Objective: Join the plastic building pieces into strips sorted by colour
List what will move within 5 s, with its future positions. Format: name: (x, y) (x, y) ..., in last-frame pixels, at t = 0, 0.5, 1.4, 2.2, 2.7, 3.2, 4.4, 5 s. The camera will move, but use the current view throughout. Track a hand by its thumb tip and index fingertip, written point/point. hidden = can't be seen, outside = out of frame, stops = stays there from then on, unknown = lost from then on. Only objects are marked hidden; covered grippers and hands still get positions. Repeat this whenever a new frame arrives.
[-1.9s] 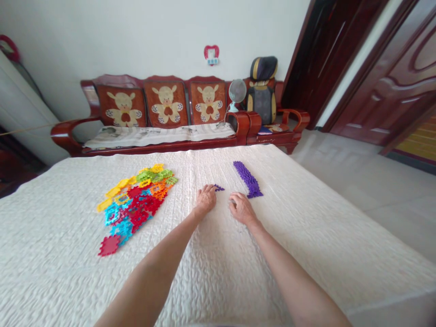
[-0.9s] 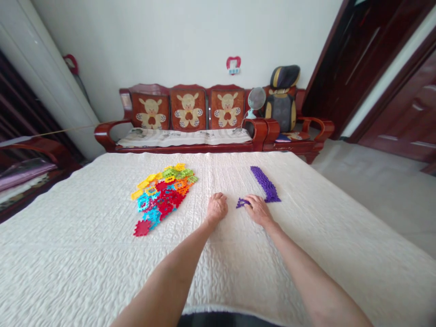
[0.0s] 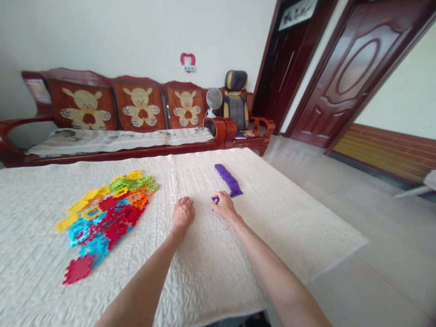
purple triangular building piece: (216, 199) (236, 191) (234, 193) (233, 194) (233, 194) (233, 194) hidden hidden
left hand: (191, 205)/(195, 204) (190, 205)/(194, 203) (190, 206)/(195, 205) (188, 206)/(193, 199) (189, 206)/(193, 199) (188, 206)/(192, 198) (129, 191)/(133, 185) (101, 211)/(83, 211)
right hand: (214, 201)/(213, 198) (236, 191)/(238, 187) (232, 194)/(232, 186) (206, 189)/(204, 190) (206, 190)/(204, 191) (203, 185)/(202, 186) (202, 179)/(201, 180) (202, 180)/(201, 180)

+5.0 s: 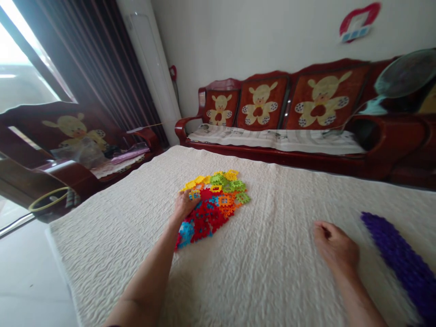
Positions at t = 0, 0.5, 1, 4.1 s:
light blue square building piece: hidden (198, 204) (205, 196) (213, 197)
left hand: (198, 198)/(191, 190) (203, 188)/(199, 184) (196, 207)/(198, 197) (288, 221)/(285, 204)

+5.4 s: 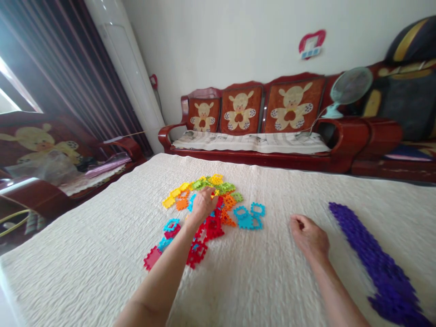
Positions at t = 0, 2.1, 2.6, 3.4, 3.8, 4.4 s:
light blue square building piece: (193, 203) (209, 206) (241, 214) stops
left hand: (215, 197)/(216, 191) (207, 200)/(207, 201) (226, 200)/(229, 198) (203, 204)/(203, 196) (198, 200)/(201, 199) (223, 208)/(217, 200)
right hand: (295, 220)/(291, 219) (296, 265)/(297, 255) (294, 269)/(296, 257) stops

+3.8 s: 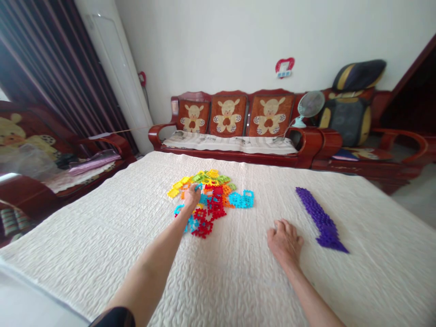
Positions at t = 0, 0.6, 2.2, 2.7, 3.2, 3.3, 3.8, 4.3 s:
left hand: (202, 189)/(203, 189) (222, 195)/(216, 189) unknown

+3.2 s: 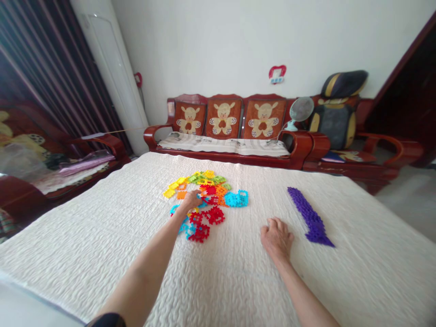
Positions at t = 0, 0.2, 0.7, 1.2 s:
left hand: (200, 200)/(200, 193) (195, 198)/(198, 189) (196, 194)/(201, 189) (205, 197)/(210, 193)

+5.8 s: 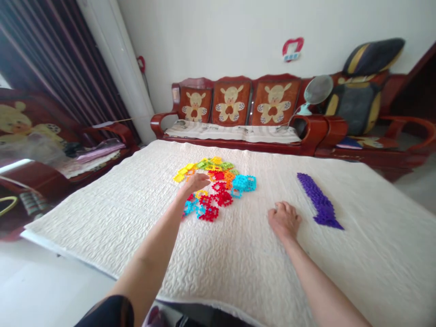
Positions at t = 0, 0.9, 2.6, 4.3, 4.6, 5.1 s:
light blue round-holed piece: hidden hidden (188, 183) (252, 175) stops
red square building piece: hidden (187, 195) (191, 187) hidden (190, 187) (190, 187)

